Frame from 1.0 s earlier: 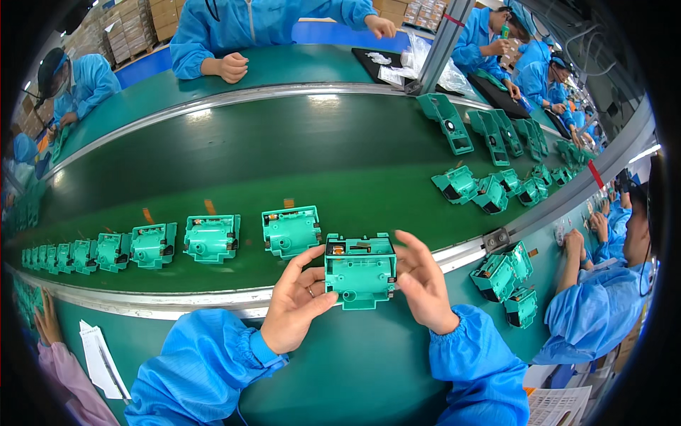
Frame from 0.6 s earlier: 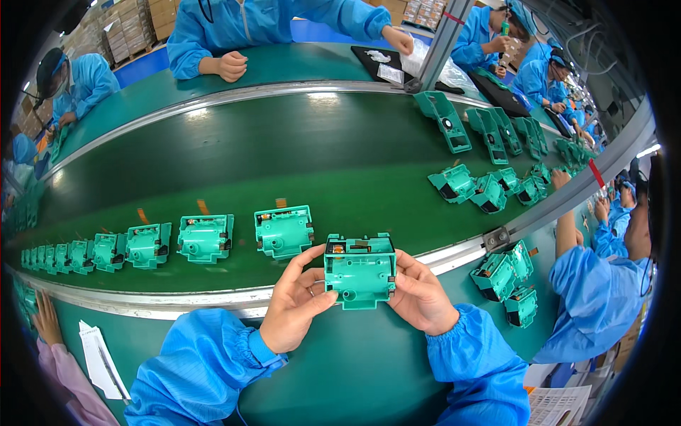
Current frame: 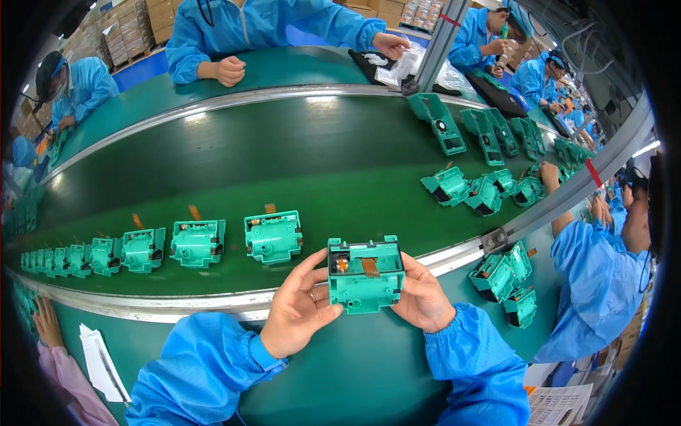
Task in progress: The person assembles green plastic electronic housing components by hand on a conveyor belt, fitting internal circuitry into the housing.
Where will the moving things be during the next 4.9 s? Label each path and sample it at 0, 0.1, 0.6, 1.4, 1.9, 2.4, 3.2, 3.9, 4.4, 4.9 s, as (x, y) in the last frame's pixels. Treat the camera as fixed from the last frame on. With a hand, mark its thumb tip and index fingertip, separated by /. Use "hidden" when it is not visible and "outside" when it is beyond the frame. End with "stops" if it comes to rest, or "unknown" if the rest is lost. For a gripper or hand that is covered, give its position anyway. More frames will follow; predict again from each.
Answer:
green plastic housing with orange ribbon cable: (365, 276) (368, 277) (358, 280) (338, 288) (343, 252) (283, 237) stops
green plastic housing with orange ribbon cable: (446, 186) (446, 186) (446, 186) (446, 186) (446, 186) (446, 186) (424, 212) (363, 265) (348, 283) (349, 276)
left hand: (339, 310)/(322, 249) (341, 315)/(324, 252) (346, 317)/(332, 253) (292, 270)/(339, 263) (335, 300)/(324, 255) (344, 312)/(347, 285) (341, 309)/(338, 277) (335, 306)/(329, 263) (330, 302)/(323, 253) (331, 300)/(316, 245)
right hand: (399, 277)/(375, 249) (403, 275)/(377, 251) (373, 316)/(373, 288) (360, 327)/(392, 263) (356, 297)/(367, 251) (358, 292)/(360, 258) (410, 244)/(415, 212) (376, 292)/(394, 242) (366, 310)/(377, 262) (388, 275)/(369, 259)

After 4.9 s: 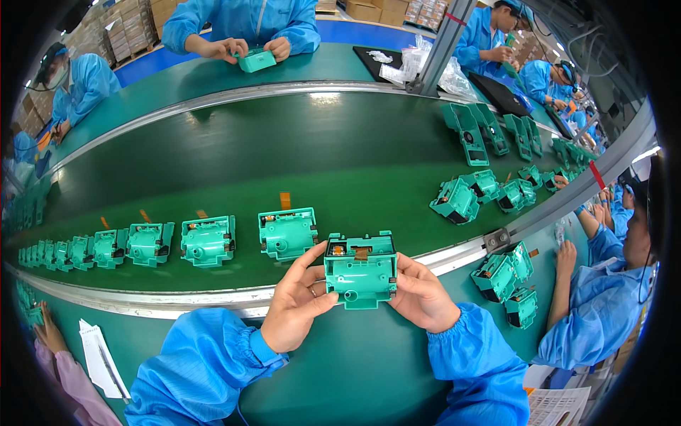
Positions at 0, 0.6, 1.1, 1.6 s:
green plastic housing with orange ribbon cable: (361, 272) (379, 276) (367, 268) (339, 283)
left hand: (338, 297)/(323, 242) (349, 316)/(333, 252) (344, 306)/(329, 247) (288, 273)/(352, 274)
right hand: (395, 273)/(376, 257) (411, 275)/(384, 251) (398, 290)/(389, 263) (365, 322)/(390, 271)

